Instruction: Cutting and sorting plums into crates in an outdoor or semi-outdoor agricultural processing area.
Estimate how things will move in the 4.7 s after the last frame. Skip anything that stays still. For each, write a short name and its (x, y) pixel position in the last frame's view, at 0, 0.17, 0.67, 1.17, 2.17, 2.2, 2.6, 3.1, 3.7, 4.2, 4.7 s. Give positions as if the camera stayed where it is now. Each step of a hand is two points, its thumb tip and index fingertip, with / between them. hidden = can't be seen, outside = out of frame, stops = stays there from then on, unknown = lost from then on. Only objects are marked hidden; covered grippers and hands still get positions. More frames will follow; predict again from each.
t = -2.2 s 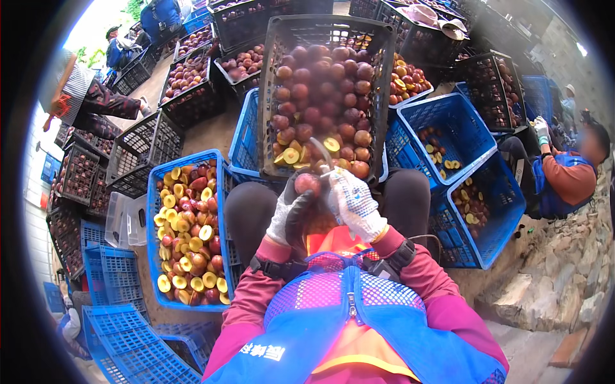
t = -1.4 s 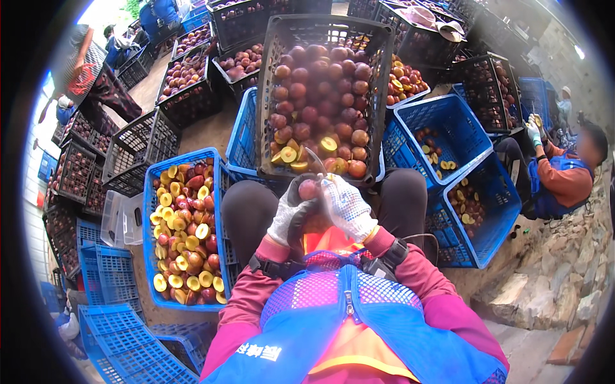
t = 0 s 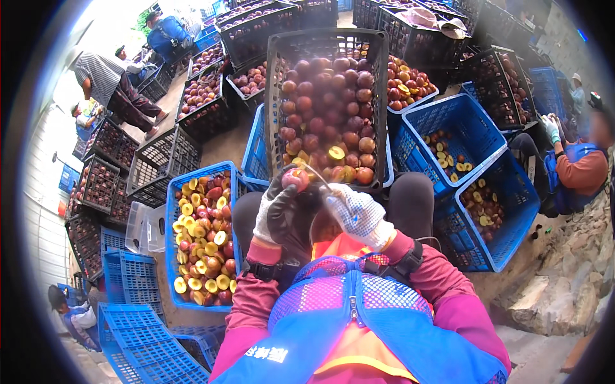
red-handled knife: (322, 180) (326, 192) (326, 197) (323, 198) (353, 147) (343, 144) (331, 196) (307, 209) (342, 192) (325, 167) (401, 149)
red plum: (295, 180) (303, 182) (313, 183) (314, 186) (304, 186) (309, 185) (319, 202) (307, 200) (292, 197) hidden hidden
plum half: hidden hidden hidden hidden hidden hidden hidden hidden (333, 191) (337, 152) (337, 152)
left hand: (295, 188)/(296, 169) (301, 190)/(302, 171) (302, 181)/(313, 175) (304, 180)/(312, 180) (294, 181)/(304, 182) (298, 182)/(309, 182) (319, 194)/(328, 194) (323, 205)/(334, 209) (277, 192)/(300, 202) (303, 166)/(324, 172) (212, 185)/(199, 179)
right hand: (329, 202)/(328, 188) (330, 210)/(330, 198) (331, 214)/(338, 210) (328, 213)/(335, 211) (328, 184)/(328, 159) (324, 185)/(325, 167) (311, 204)/(325, 202) (314, 217)/(324, 211) (337, 179)/(323, 190) (332, 185)/(328, 179) (394, 154)/(387, 154)

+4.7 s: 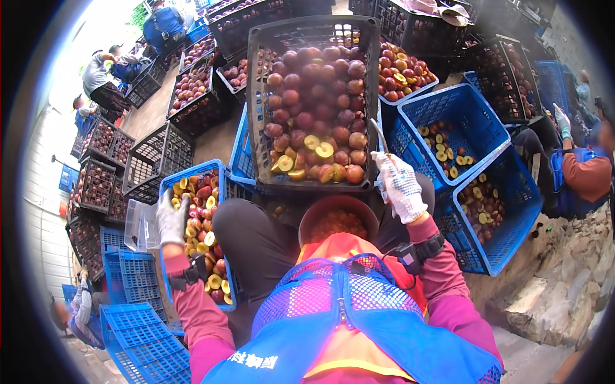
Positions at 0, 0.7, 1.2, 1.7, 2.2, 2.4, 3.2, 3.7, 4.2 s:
red-handled knife: (385, 154) (375, 151) (303, 174) (289, 180) (290, 184) (295, 188) (290, 205) (297, 207) (304, 204)
red plum: hidden (308, 123) (293, 192) (276, 198) (274, 203) (280, 204) (267, 201) (281, 196) (291, 187)
left hand: (190, 195)/(178, 189) (308, 128)/(309, 122) (290, 198)/(300, 179) (274, 206)/(285, 190) (276, 211)/(287, 195) (285, 216)/(290, 195) (256, 207)/(272, 187) (281, 196)/(283, 185) (287, 189)/(290, 186)
right hand: (377, 161)/(370, 159) (371, 168)/(363, 163) (309, 196)/(307, 173) (292, 201)/(292, 185) (294, 206)/(290, 198) (297, 209)/(299, 204) (294, 223)/(299, 213) (299, 221)/(305, 217) (302, 219)/(312, 217)

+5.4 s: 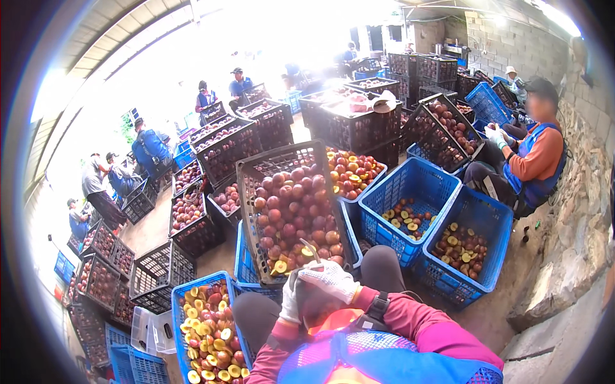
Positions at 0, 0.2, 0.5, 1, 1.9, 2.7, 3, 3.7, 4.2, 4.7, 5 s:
red-handled knife: (315, 255) (310, 265) (295, 279) (287, 292) (288, 285) (283, 302) (285, 289) (282, 259) (287, 240) (306, 236) (315, 233)
red plum: hidden hidden hidden hidden hidden hidden hidden hidden hidden (284, 291) (244, 283)
left hand: (304, 279)/(306, 272) (300, 283)/(303, 278) (304, 290)/(305, 284) (303, 295)/(311, 293) (300, 290)/(305, 286) (313, 305)/(315, 292) (307, 292)/(311, 284) (270, 269)/(270, 269) (269, 257)/(275, 257) (296, 292)/(295, 284) (239, 285)/(248, 286)
right hand: (303, 274)/(302, 272) (296, 285)/(297, 284) (298, 294)/(293, 289) (290, 296)/(302, 292) (284, 294)/(296, 291) (289, 299)/(297, 294) (288, 293)/(297, 287) (275, 268)/(275, 269) (273, 263)/(275, 258) (284, 280)/(286, 278) (314, 247)/(315, 242)

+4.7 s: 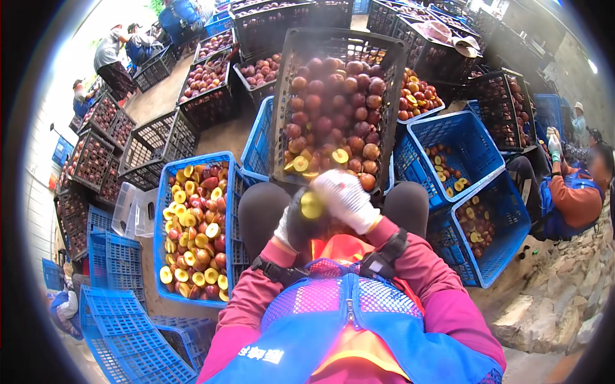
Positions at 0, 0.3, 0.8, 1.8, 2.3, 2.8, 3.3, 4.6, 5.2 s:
red-handled knife: (363, 139) (369, 140) (389, 166) (353, 150) (317, 178) (317, 191) (320, 192) (323, 203) (332, 193)
red plum: (311, 204) (258, 177) hidden hidden hidden hidden hidden hidden hidden
red plum: hidden hidden hidden (324, 168) (306, 195) (308, 206) (290, 187) (312, 192) (310, 198)
left hand: (328, 211)/(328, 198) (250, 178)/(261, 181) (274, 143)/(260, 142) (322, 179)/(326, 153) (310, 203)/(314, 185) (317, 211)/(315, 198) (284, 192)/(292, 171) (318, 194)/(313, 190) (300, 185)/(310, 201)
right hand: (318, 190)/(321, 187) (362, 156)/(364, 149) (382, 174)/(379, 173) (358, 170)/(351, 153) (321, 195)/(322, 180) (322, 205)/(323, 193) (324, 208)/(321, 194) (323, 221)/(330, 220) (333, 225)/(330, 197)

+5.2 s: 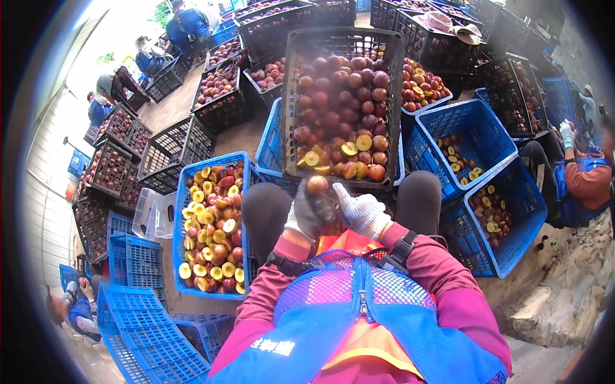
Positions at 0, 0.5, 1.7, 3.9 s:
red-handled knife: (337, 180) (344, 171) (355, 147) (328, 170)
left hand: (307, 174)/(317, 188) (323, 183)/(331, 176) (296, 178)/(310, 192) (310, 177)/(328, 178)
right hand: (341, 211)/(337, 185) (329, 189)/(328, 185) (342, 156)/(342, 166) (327, 184)/(329, 179)

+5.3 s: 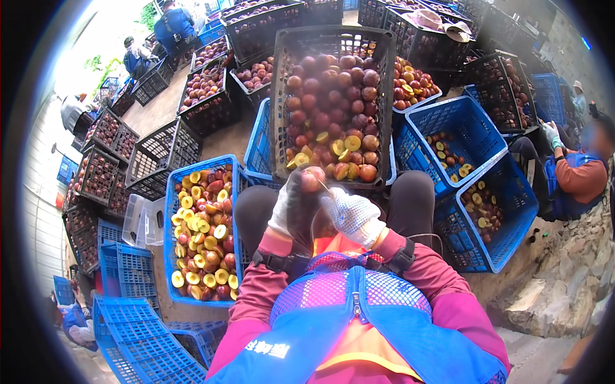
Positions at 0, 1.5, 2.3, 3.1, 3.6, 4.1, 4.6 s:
red-handled knife: (327, 189) (345, 179) (351, 186) (375, 181) (374, 160) (360, 148) (324, 169)
red plum: (312, 179) (328, 198) (306, 187) hidden hidden hidden hidden
red plum: hidden hidden hidden hidden hidden (334, 149) (311, 186)
left hand: (303, 174)/(312, 170) (318, 191)/(328, 195) (297, 175)/(315, 175) (201, 191)/(185, 187) (331, 122)/(330, 107) (323, 143)/(341, 143) (309, 183)/(322, 174)
right hand: (325, 206)/(332, 204) (322, 195)/(327, 196) (345, 171)/(335, 176) (368, 169)/(364, 173) (376, 158)/(369, 156) (364, 161)/(358, 151) (331, 188)/(330, 174)

